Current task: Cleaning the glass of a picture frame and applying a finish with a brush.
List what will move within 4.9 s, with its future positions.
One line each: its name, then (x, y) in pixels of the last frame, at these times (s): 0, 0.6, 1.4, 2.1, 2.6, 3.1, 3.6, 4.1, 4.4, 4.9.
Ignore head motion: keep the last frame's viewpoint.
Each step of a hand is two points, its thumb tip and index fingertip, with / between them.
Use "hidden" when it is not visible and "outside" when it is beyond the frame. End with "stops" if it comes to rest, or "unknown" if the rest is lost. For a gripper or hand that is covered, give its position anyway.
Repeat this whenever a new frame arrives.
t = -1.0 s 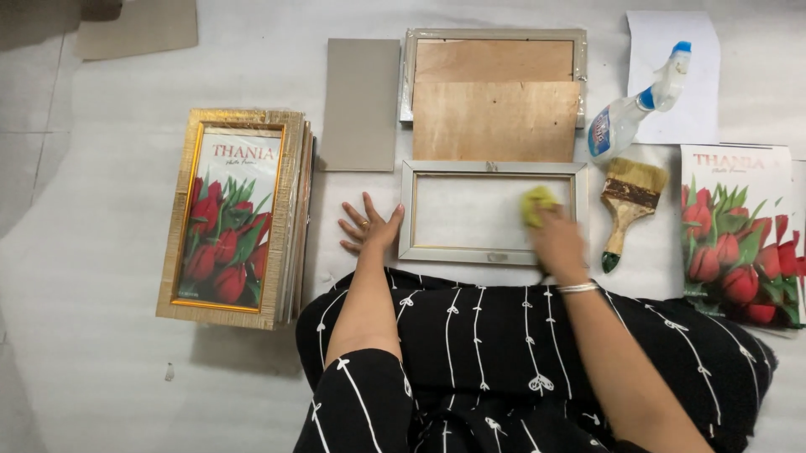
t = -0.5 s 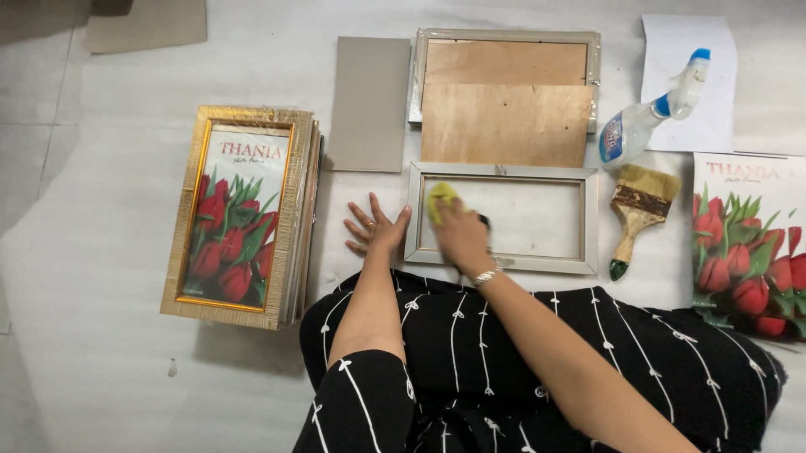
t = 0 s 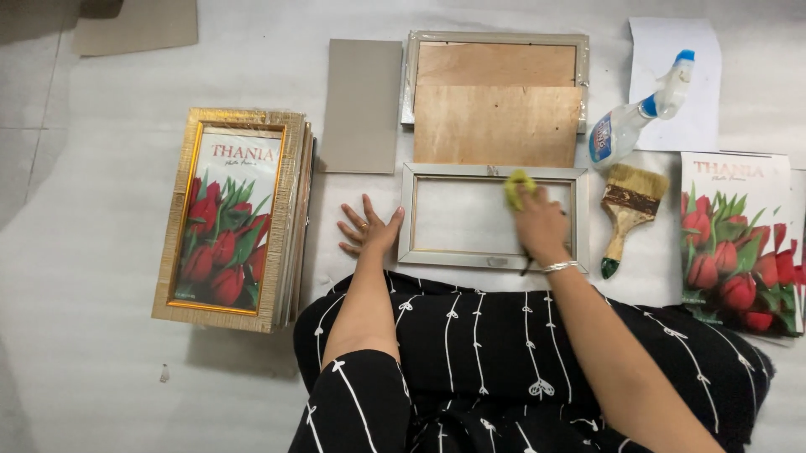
yellow cleaning cloth: (521, 193) (489, 186) (565, 195) (424, 212) (562, 216) (421, 227) (560, 239) (452, 241) (424, 242) (576, 250)
right hand: (524, 211)/(520, 188) (480, 200)/(489, 183) (558, 205)/(573, 185) (430, 231)/(424, 208) (551, 233)/(559, 213) (430, 243)/(422, 228) (569, 249)/(558, 240) (462, 245)/(454, 243) (434, 243)/(431, 243) (587, 255)/(578, 250)

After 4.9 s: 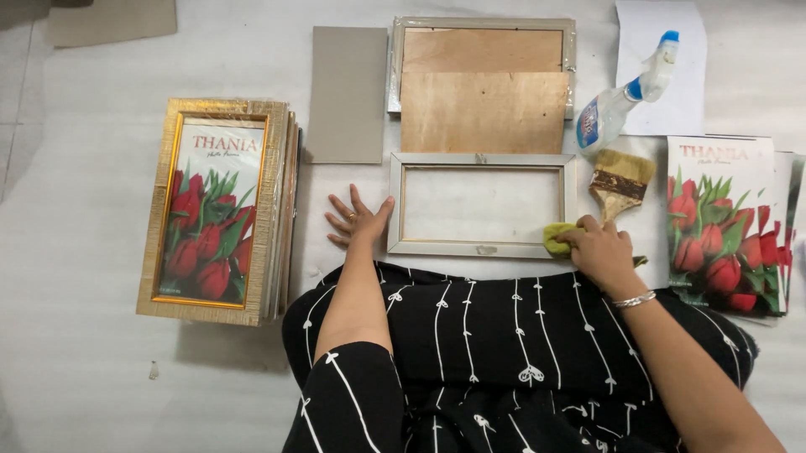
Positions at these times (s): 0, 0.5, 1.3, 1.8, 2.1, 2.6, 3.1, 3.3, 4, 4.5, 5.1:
yellow cleaning cloth: (562, 239) (559, 173) (519, 190) (521, 174) (443, 232) (459, 192) (454, 175) (427, 206) (415, 221) (412, 175) (410, 215)
right hand: (573, 245)/(564, 240) (555, 191)/(557, 171) (522, 207)/(514, 187) (522, 192)/(517, 170) (459, 243)/(447, 230) (465, 211)/(455, 192) (459, 192)/(450, 172) (438, 221)/(423, 207) (426, 230)/(409, 220) (418, 184)/(405, 172) (415, 228)/(403, 213)

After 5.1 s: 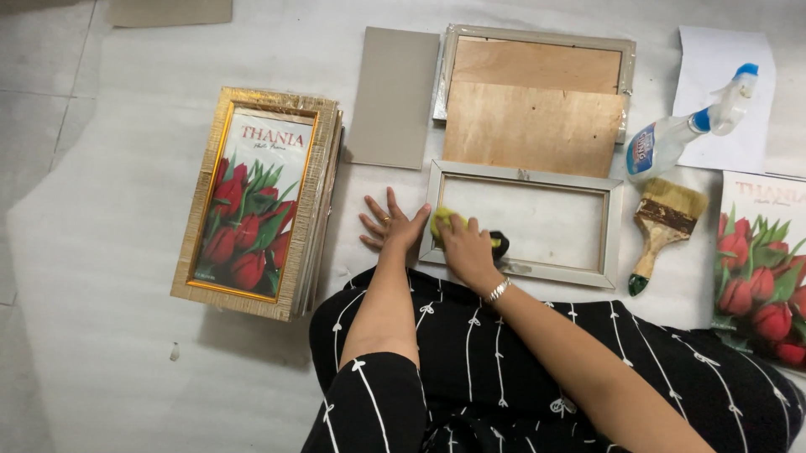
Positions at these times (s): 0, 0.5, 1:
yellow cleaning cloth: (446, 224) (496, 191) (590, 213)
right hand: (449, 238)/(438, 222) (499, 209)/(493, 184) (578, 215)/(598, 198)

